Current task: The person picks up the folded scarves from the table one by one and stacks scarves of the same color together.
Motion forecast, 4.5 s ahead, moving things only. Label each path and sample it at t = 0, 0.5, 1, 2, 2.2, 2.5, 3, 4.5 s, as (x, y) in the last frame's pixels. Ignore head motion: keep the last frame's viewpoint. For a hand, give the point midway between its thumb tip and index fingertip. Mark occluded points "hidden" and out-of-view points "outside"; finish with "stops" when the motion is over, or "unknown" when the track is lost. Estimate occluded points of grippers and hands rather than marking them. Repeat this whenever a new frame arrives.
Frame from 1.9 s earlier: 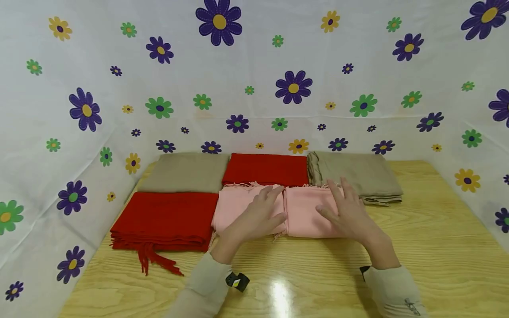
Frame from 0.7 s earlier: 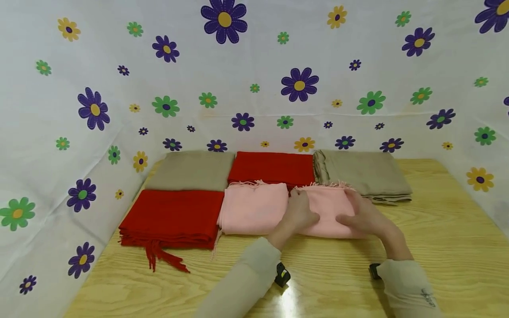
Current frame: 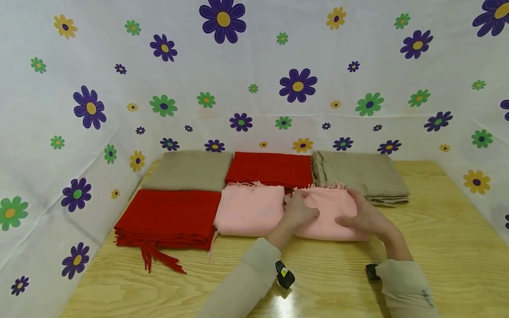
pink folded scarf: (330, 214) (335, 218) (334, 220) (359, 230) (366, 239) (366, 244) (366, 246) (396, 258)
left hand: (301, 201) (303, 200) (306, 201) (328, 216) (335, 224) (334, 230) (333, 230) (360, 243)
right hand: (328, 199) (332, 196) (328, 197) (355, 213) (360, 222) (361, 228) (360, 231) (386, 237)

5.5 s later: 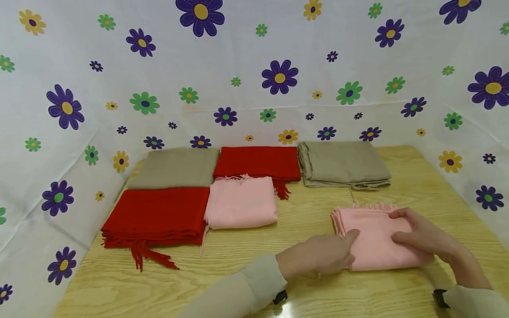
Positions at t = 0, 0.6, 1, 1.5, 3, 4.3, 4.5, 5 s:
pink folded scarf: (380, 238) (378, 238) (370, 241) stops
left hand: (344, 239) (335, 265) (309, 245) (261, 194) (215, 178) (220, 198) (222, 201) (223, 192)
right hand: (373, 222) (372, 220) (372, 204) (319, 180) (274, 188) (258, 196) (259, 196) (263, 198)

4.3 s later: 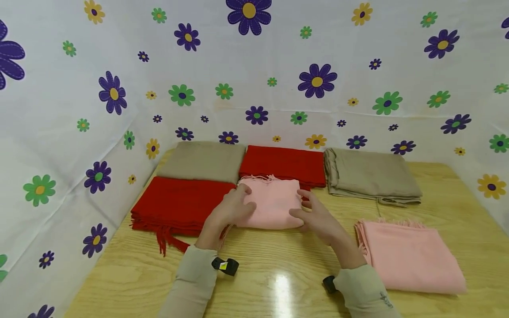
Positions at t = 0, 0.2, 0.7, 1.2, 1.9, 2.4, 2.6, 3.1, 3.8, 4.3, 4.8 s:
pink folded scarf: (270, 203) (271, 204) (275, 208) (280, 217) (283, 206) (288, 201) (290, 200) (304, 202) (343, 210) (381, 221) (419, 232)
left hand: (245, 195) (247, 198) (248, 190) (259, 196) (256, 183) (259, 177) (261, 177) (274, 177) (309, 184) (343, 193) (379, 203)
right hand: (283, 197) (285, 198) (288, 200) (292, 203) (294, 190) (300, 185) (302, 185) (316, 183) (349, 192) (383, 204) (418, 215)

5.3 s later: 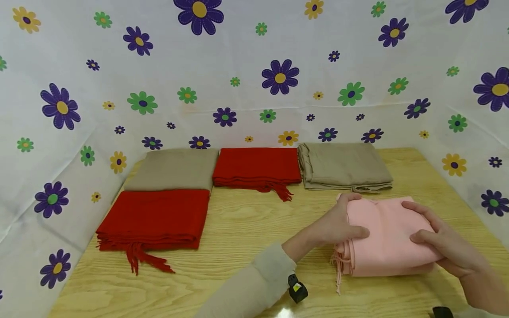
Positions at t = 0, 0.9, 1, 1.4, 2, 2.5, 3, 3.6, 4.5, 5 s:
pink folded scarf: (387, 233) (388, 240) (387, 241) (385, 240) (385, 238) (393, 229) (396, 227) (401, 225) stops
left hand: (351, 209) (353, 218) (359, 225) (356, 226) (358, 231) (364, 226) (352, 219) (362, 210) (358, 213) (322, 200)
right hand: (387, 213) (388, 224) (388, 224) (385, 221) (383, 220) (391, 212) (390, 209) (397, 206) (398, 206) (377, 185)

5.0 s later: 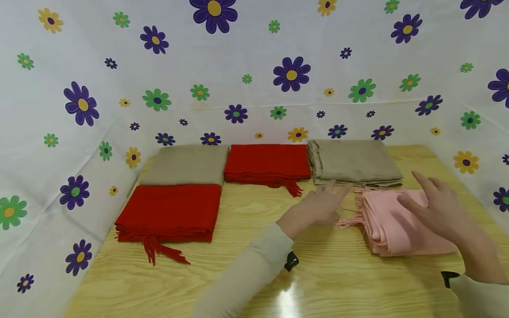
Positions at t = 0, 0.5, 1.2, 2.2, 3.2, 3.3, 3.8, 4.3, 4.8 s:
red folded scarf: (268, 163) (268, 163) (271, 163) (272, 165) (274, 166) (275, 166) (276, 165) (277, 186) (273, 194)
left hand: (332, 196) (290, 157) (241, 153) (237, 164) (237, 155) (237, 156) (235, 156) (237, 175) (237, 189)
right hand: (388, 181) (313, 154) (281, 154) (284, 163) (290, 155) (290, 155) (292, 155) (293, 175) (291, 189)

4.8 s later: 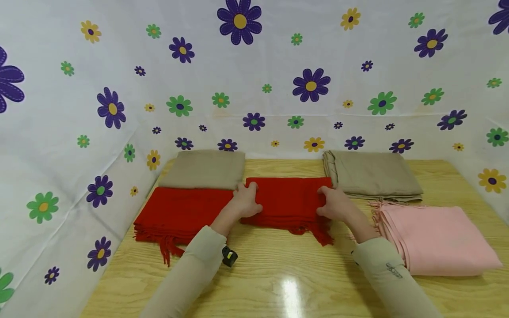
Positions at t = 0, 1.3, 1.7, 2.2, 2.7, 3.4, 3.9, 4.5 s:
red folded scarf: (287, 201) (287, 211) (289, 216) (291, 223) (291, 230) (301, 234) (317, 238) (321, 238)
left hand: (252, 195) (260, 201) (260, 207) (261, 215) (262, 221) (272, 226) (286, 231) (291, 230)
right hand: (306, 198) (297, 206) (298, 212) (301, 221) (301, 226) (312, 230) (327, 231) (328, 231)

